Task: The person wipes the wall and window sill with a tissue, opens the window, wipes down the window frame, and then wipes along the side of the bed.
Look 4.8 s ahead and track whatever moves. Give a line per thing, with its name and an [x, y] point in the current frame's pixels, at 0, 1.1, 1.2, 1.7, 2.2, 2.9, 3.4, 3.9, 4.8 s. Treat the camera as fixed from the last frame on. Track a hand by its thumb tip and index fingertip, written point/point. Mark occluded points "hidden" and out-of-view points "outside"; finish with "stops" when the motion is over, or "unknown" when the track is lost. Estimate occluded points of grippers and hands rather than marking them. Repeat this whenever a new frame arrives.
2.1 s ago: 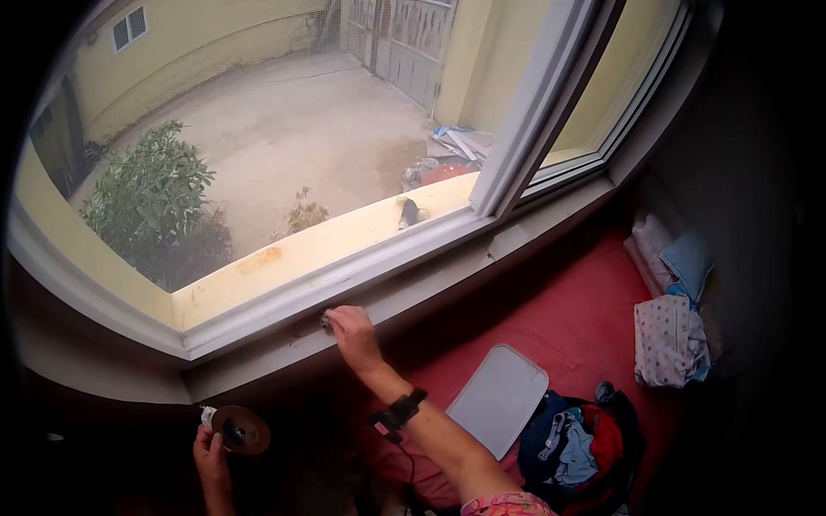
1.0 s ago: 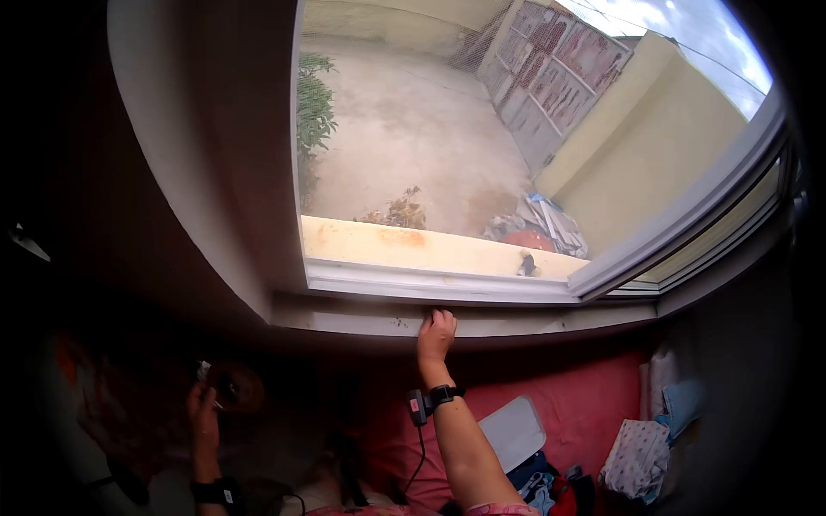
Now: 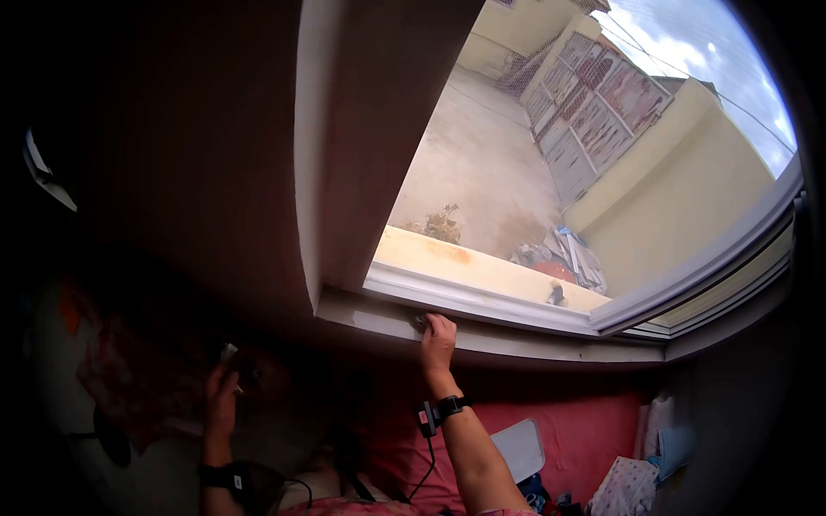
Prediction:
dirty crumpled tissue: [422, 322] [346, 303] [337, 299] [360, 312] [373, 305] [377, 309] [375, 310] [375, 306] [375, 316]
brown cutting disc with blue label: [254, 375] [202, 400] [195, 391] [172, 331] [176, 318] hidden hidden hidden hidden
clean white tissue: [228, 353] [171, 383] [167, 371] hidden hidden hidden hidden hidden hidden
left hand: [232, 375]/[230, 361] [180, 405]/[177, 391] [174, 395]/[171, 380] [150, 334]/[149, 318] [155, 314]/[157, 299] [156, 319]/[156, 307] stops
right hand: [424, 326]/[423, 318] [352, 312]/[345, 297] [342, 307]/[336, 292] [362, 319]/[362, 310] [373, 313]/[372, 304] [376, 318]/[375, 308] [376, 319]/[376, 311] [375, 315]/[375, 307] [373, 321]/[381, 314]

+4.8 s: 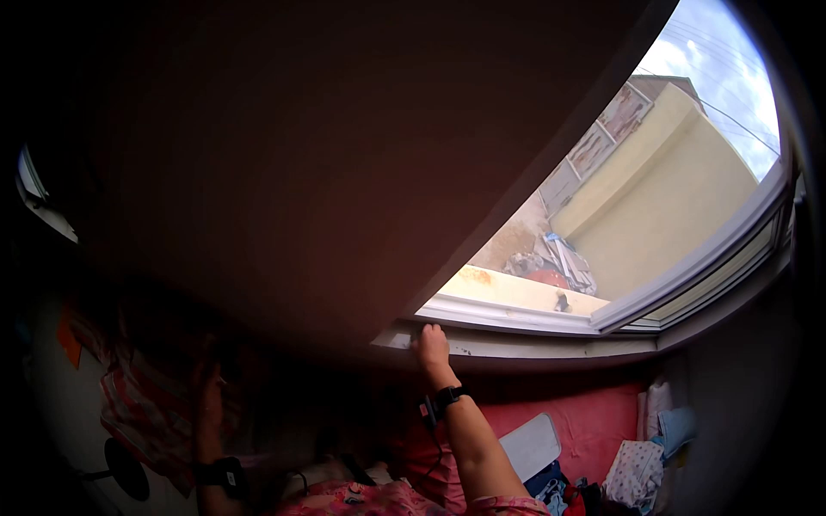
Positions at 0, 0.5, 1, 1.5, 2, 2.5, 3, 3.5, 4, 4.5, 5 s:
dirty crumpled tissue: [418, 337] [444, 369] [416, 401] [433, 392] [489, 343] [401, 356] [417, 337] [416, 334] [381, 337] [394, 326] [379, 327]
brown cutting disc with blue label: hidden hidden [277, 400] [287, 422] [304, 411] [306, 405] [278, 405] [258, 392] [249, 376] [263, 364] [271, 386]
clean white tissue: hidden hidden [246, 384] [256, 408] [273, 397] [272, 391] [243, 391] [223, 373] [218, 354] [237, 340] [238, 362]
left hand: [213, 367]/[206, 350] [213, 374]/[206, 359] [253, 405]/[244, 391] [264, 426]/[256, 417] [280, 415]/[274, 406] [281, 411]/[274, 401] [251, 413]/[243, 402] [230, 396]/[221, 384] [224, 377]/[215, 363] [240, 362]/[231, 349] [242, 385]/[231, 372]
right hand: [416, 341]/[423, 334] [443, 362]/[443, 359] [418, 395]/[417, 393] [436, 388]/[434, 382] [493, 345]/[495, 339] [413, 357]/[413, 347] [423, 337]/[423, 335] [416, 335]/[416, 330] [380, 345]/[377, 337] [390, 330]/[388, 325] [378, 339]/[374, 335]

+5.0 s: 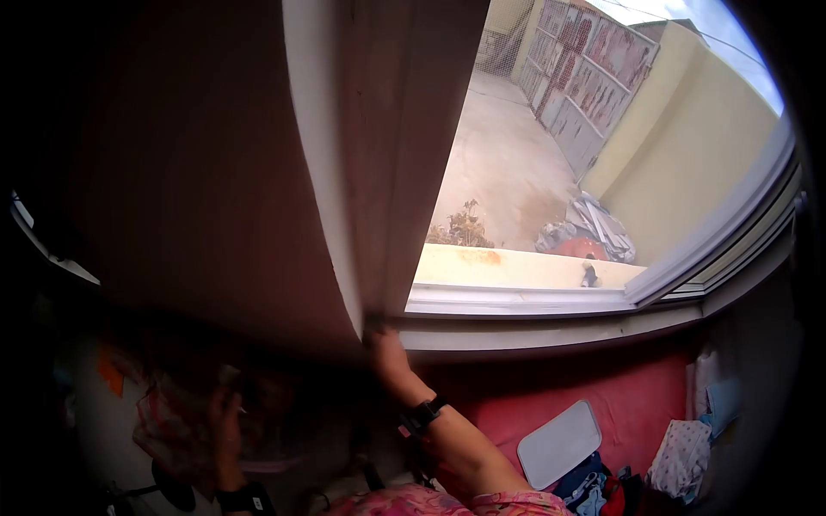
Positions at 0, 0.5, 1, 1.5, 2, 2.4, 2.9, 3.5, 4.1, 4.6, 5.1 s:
dirty crumpled tissue: [373, 328] [372, 318] [378, 321] [382, 340] [372, 328] [374, 321] [470, 326] [365, 341] [538, 330] [506, 335] [527, 334]
brown cutting disc with blue label: [262, 396] [258, 417] [254, 415] [257, 410] [256, 412] [258, 408] [257, 409] [274, 399] [356, 388] [393, 383] [472, 371]
clean white tissue: [228, 375] [219, 399] [219, 402] [222, 397] [221, 399] [223, 394] [221, 395] [238, 380] [329, 362] [376, 352] [474, 341]
left hand: [232, 397]/[225, 385] [228, 419]/[221, 408] [227, 421]/[222, 412] [229, 417]/[225, 408] [229, 419]/[222, 409] [231, 414]/[223, 403] [229, 414]/[221, 404] [244, 403]/[237, 391] [330, 386]/[329, 382] [372, 371]/[371, 370] [466, 357]/[463, 352]
right hand: [372, 340]/[369, 336] [370, 333]/[369, 332] [377, 329]/[375, 326] [381, 346]/[377, 340] [371, 340]/[369, 339] [375, 331]/[372, 328] [472, 331]/[473, 325] [368, 353]/[365, 349] [535, 335]/[537, 330] [513, 340]/[514, 332] [542, 338]/[542, 332]

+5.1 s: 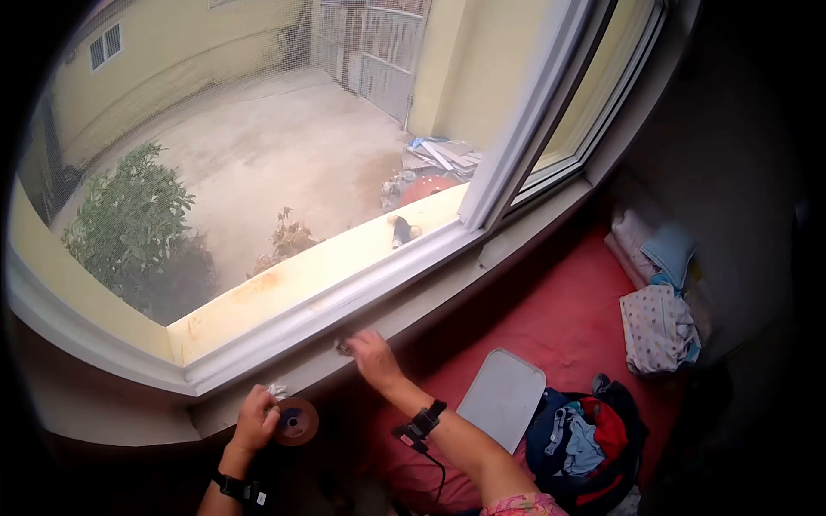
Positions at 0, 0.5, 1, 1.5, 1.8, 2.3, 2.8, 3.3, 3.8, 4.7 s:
dirty crumpled tissue: [343, 346] [500, 248] [396, 310] [497, 234] [440, 285] [494, 237] [458, 269] [357, 336] [344, 348] [428, 289]
brown cutting disc with blue label: [293, 422] [312, 396] [308, 400] [313, 396] [315, 396] [310, 399] [313, 397] stops
clean white tissue: [276, 391] [297, 371] [293, 374] [298, 371] [299, 370] [296, 373] [298, 371] stops
left hand: [276, 411]/[271, 407] [295, 390]/[292, 381] [291, 395]/[288, 384] [292, 389]/[303, 367] [292, 389]/[303, 367] [292, 392]/[291, 381] [296, 389]/[294, 382] stops
right hand: [364, 340]/[359, 334] [505, 251]/[507, 246] [405, 311]/[404, 308] [500, 236]/[499, 236] [454, 279]/[451, 276] [491, 243]/[490, 242] [458, 273]/[457, 271] [377, 331]/[373, 328] [363, 345]/[356, 337] [418, 297]/[416, 291]

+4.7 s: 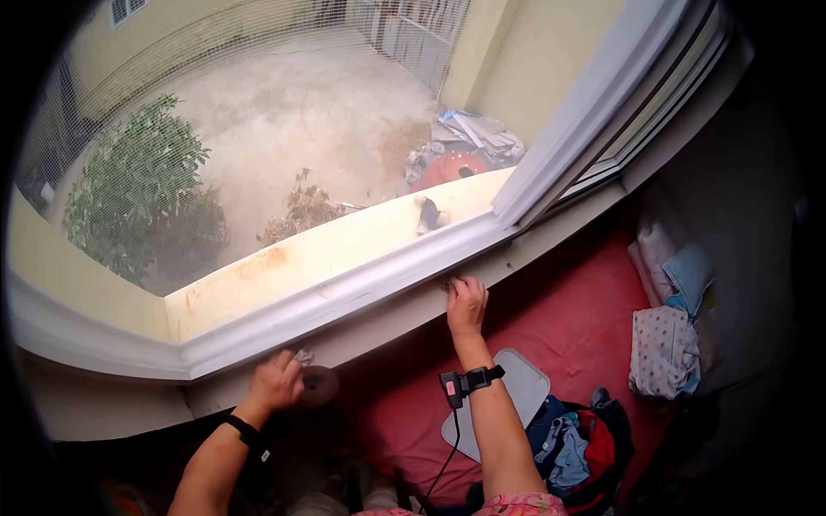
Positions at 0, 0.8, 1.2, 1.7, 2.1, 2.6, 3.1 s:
dirty crumpled tissue: [450, 284] [402, 305] [462, 280] [360, 338] [544, 244] [530, 238] [546, 223]
right hand: [438, 292]/[438, 284] [402, 313]/[401, 313] [462, 285]/[464, 278] [378, 340]/[375, 331] [544, 245]/[546, 240] [536, 243]/[537, 238] [546, 228]/[545, 222]

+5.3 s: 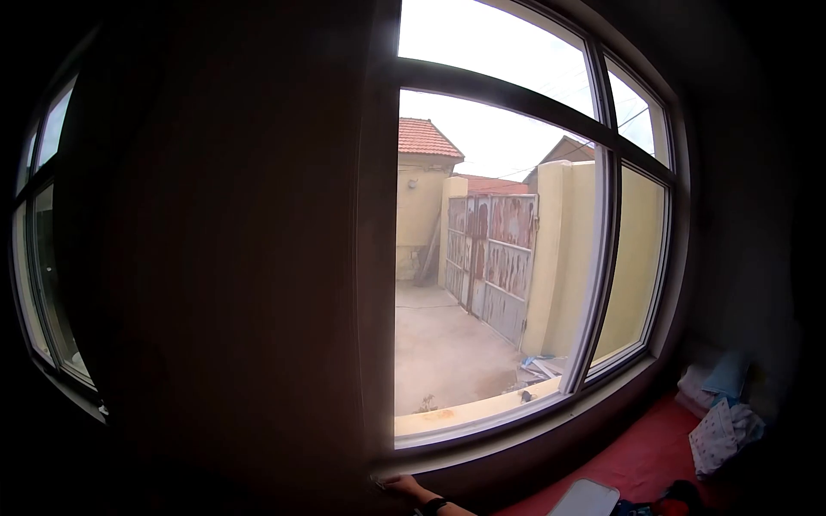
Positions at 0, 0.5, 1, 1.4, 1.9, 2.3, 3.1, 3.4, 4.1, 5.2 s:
dirty crumpled tissue: hidden hidden [397, 449] [405, 431] [366, 507] outside hidden hidden hidden hidden
brown cutting disc with blue label: hidden hidden hidden outside hidden hidden outside outside [399, 514] [475, 473]

